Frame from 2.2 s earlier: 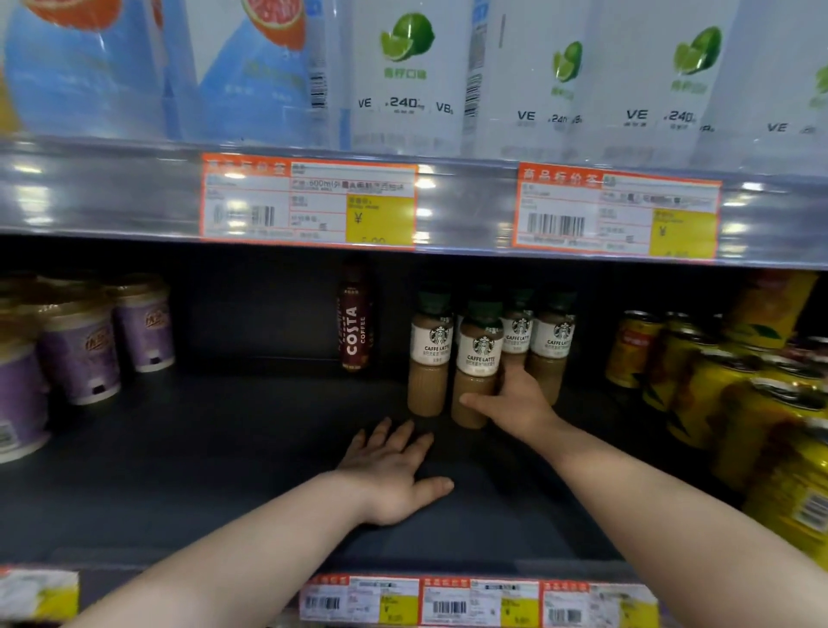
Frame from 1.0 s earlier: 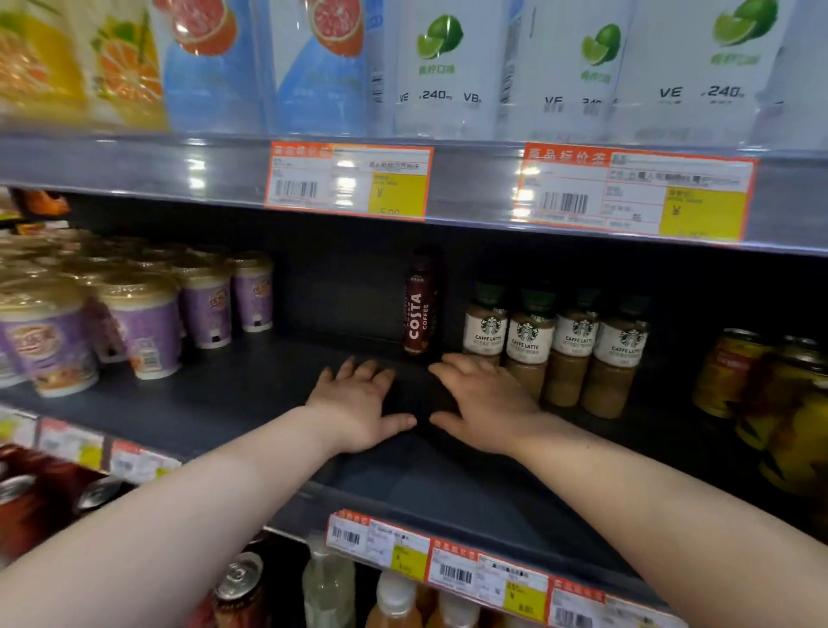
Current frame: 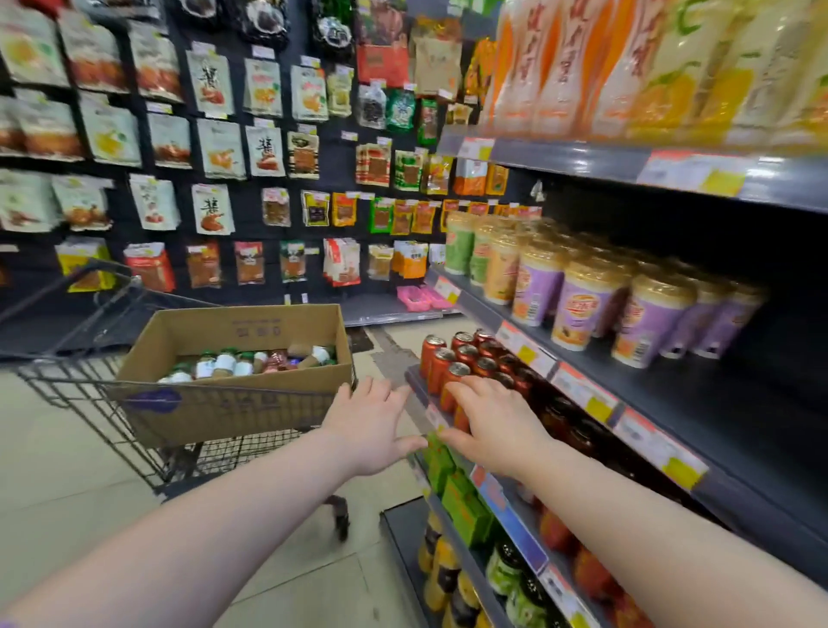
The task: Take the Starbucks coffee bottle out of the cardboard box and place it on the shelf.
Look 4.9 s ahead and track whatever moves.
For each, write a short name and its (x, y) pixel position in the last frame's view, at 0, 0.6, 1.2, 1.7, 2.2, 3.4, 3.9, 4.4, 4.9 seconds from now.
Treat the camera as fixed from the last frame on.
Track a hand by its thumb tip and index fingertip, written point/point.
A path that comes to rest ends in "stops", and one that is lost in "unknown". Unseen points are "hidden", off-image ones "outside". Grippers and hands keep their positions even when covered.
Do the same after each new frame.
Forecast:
Starbucks latte bottle with green cap: hidden (222, 367) (222, 367) (222, 367) (222, 367) (222, 373) (217, 355) (245, 337) (275, 343)
Starbucks latte bottle with green cap: hidden hidden (180, 375) (180, 375) (180, 375) (180, 401) (181, 381) (215, 344) (250, 343)
left hand: (428, 435)/(407, 378) (243, 430)/(225, 389) (242, 353)/(220, 331) (224, 352)/(207, 337) (184, 360)/(172, 353) (194, 389)/(169, 385) (192, 371)/(178, 365) (224, 331)/(217, 326) (263, 334)/(263, 322)
right hand: (432, 426)/(441, 377) (275, 416)/(285, 381) (267, 354)/(268, 332) (262, 347)/(265, 332) (230, 347)/(240, 339) (213, 366)/(235, 360) (205, 353)/(222, 341) (237, 329)/(262, 321) (269, 334)/(303, 328)

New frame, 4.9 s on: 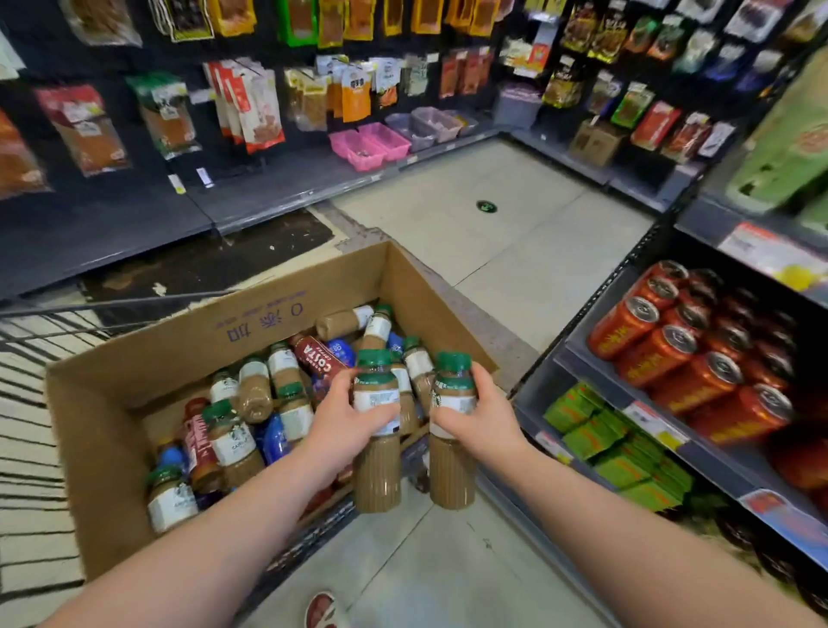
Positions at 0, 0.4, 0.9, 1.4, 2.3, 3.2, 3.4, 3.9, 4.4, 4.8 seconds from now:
Starbucks latte bottle with green cap: (452, 430) outside hidden hidden hidden outside outside outside stops
Starbucks latte bottle with green cap: (376, 430) outside outside outside outside outside outside outside outside outside
left hand: (396, 404)/(371, 368) outside/(650, 562) outside unknown
right hand: (426, 411)/(456, 358) outside/(820, 625) unknown

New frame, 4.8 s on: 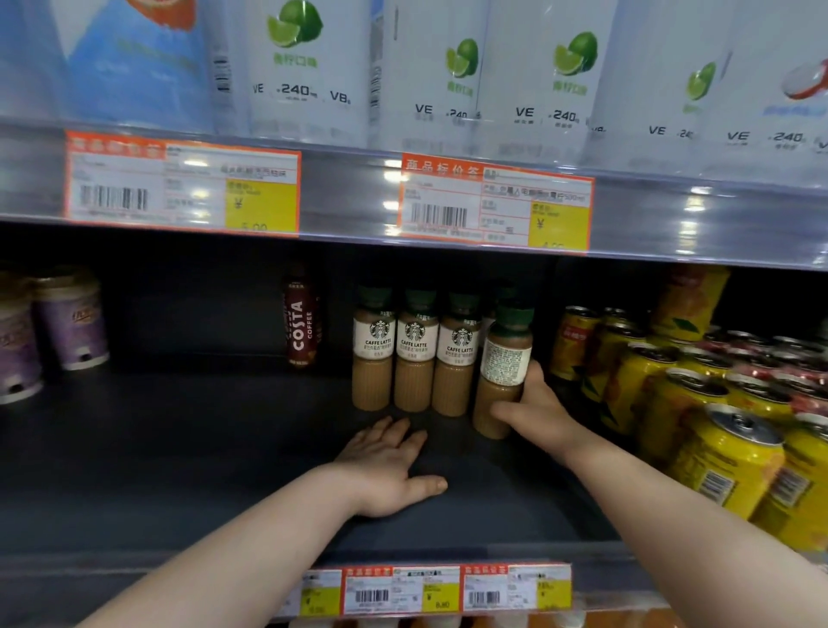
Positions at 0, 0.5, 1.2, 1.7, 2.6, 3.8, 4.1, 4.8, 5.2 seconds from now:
left hand: (443, 477)/(426, 425) (443, 478)/(426, 424) (441, 479)/(425, 427) (410, 457)/(374, 408) unknown
right hand: (481, 405)/(503, 359) (475, 396)/(516, 360) (471, 399)/(510, 360) (437, 448)/(434, 377) unknown

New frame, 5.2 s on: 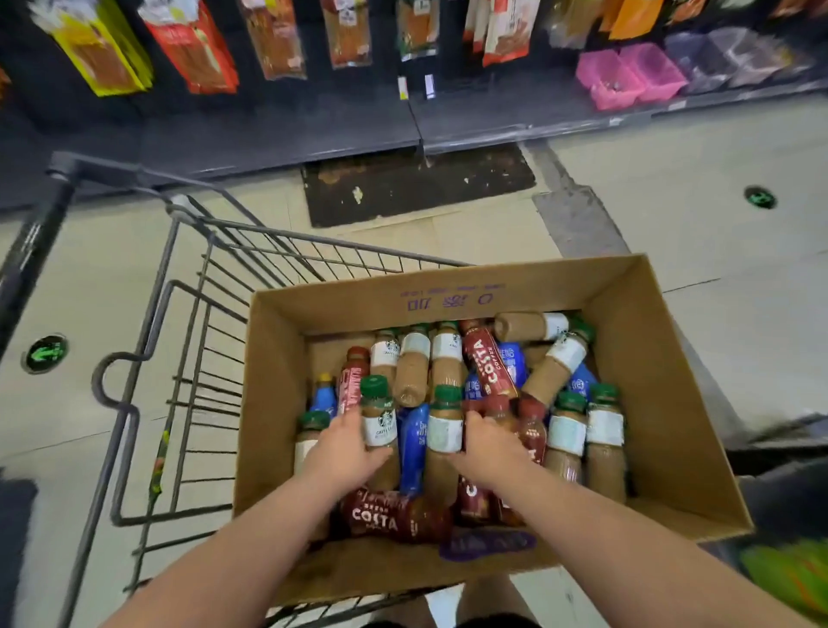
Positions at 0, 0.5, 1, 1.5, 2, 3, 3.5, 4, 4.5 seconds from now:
Starbucks latte bottle with green cap: (379, 431) (380, 430) (385, 433) (477, 402) (686, 565) hidden hidden hidden hidden
Starbucks latte bottle with green cap: (444, 443) (443, 443) (455, 431) (560, 433) outside hidden hidden hidden hidden
left hand: (392, 446)/(367, 407) (403, 432)/(366, 419) (403, 425)/(374, 411) (498, 396)/(480, 375) (725, 570)/(705, 526) unknown
right hand: (443, 448)/(464, 426) (421, 446)/(458, 420) (436, 429)/(464, 408) (535, 422)/(570, 404) outside/(827, 623) unknown

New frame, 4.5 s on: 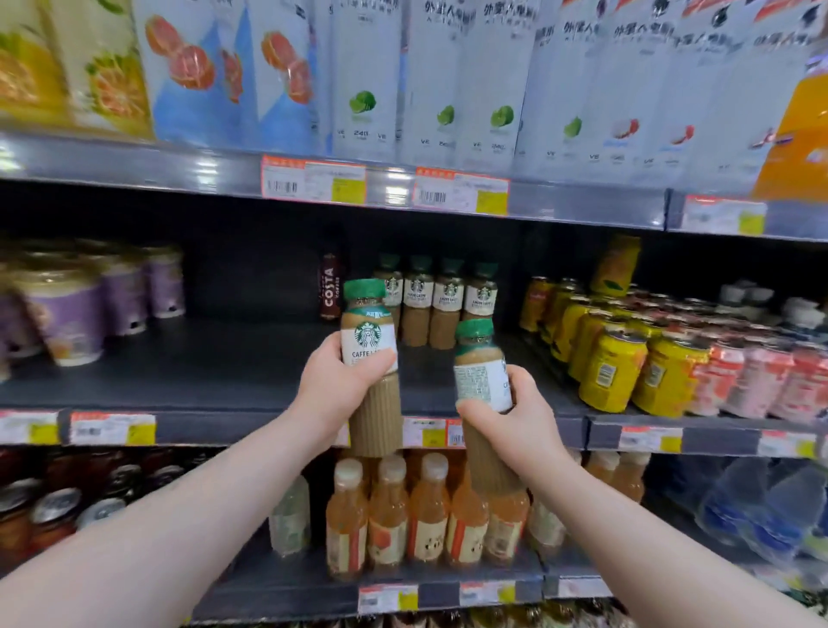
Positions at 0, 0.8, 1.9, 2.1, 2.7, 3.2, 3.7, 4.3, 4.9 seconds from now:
Starbucks latte bottle with green cap: (371, 368) (381, 313) (386, 311) (388, 311) (389, 310) (389, 310) hidden hidden hidden
Starbucks latte bottle with green cap: (486, 407) (444, 326) (419, 314) (419, 314) (423, 310) (423, 310) hidden hidden hidden
left hand: (389, 349)/(376, 336) (399, 316)/(385, 292) (392, 336)/(378, 316) (394, 336)/(379, 317) (365, 358)/(337, 316) (233, 485)/(177, 438) outside unknown
right hand: (457, 397)/(483, 376) (425, 323)/(452, 304) (398, 332)/(431, 311) (398, 333)/(432, 313) (384, 351)/(388, 322) (245, 455)/(240, 406) outside unknown

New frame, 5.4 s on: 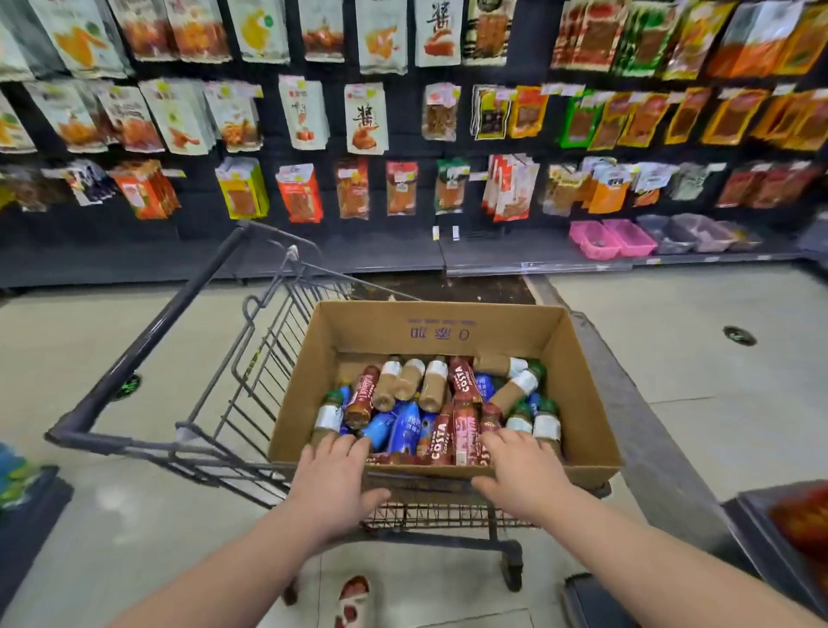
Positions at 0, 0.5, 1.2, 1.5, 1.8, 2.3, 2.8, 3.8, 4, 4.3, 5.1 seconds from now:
Starbucks latte bottle with green cap: (409, 379) (409, 379) (409, 379) (411, 375) (410, 381) (371, 391) (363, 402) (442, 361) (477, 378) (571, 481) hidden
Starbucks latte bottle with green cap: (433, 385) (433, 385) (433, 385) (433, 385) (433, 385) (435, 387) (439, 403) (493, 381) (533, 406) (659, 556) hidden
left hand: (392, 483)/(370, 427) (370, 388)/(361, 354) (380, 381)/(365, 365) (385, 379)/(373, 373) (397, 365)/(391, 374) (383, 371)/(378, 377) (375, 385)/(368, 387) (452, 352)/(449, 342) (489, 370)/(490, 357) (591, 490)/(598, 466) unknown
right hand: (468, 471)/(476, 429) (431, 389)/(444, 369) (388, 375)/(411, 364) (394, 378)/(413, 367) (405, 375)/(419, 366) (419, 369)/(433, 363) (421, 384)/(443, 384) (467, 362)/(501, 348) (503, 381)/(543, 370) (618, 533)/(694, 525) unknown

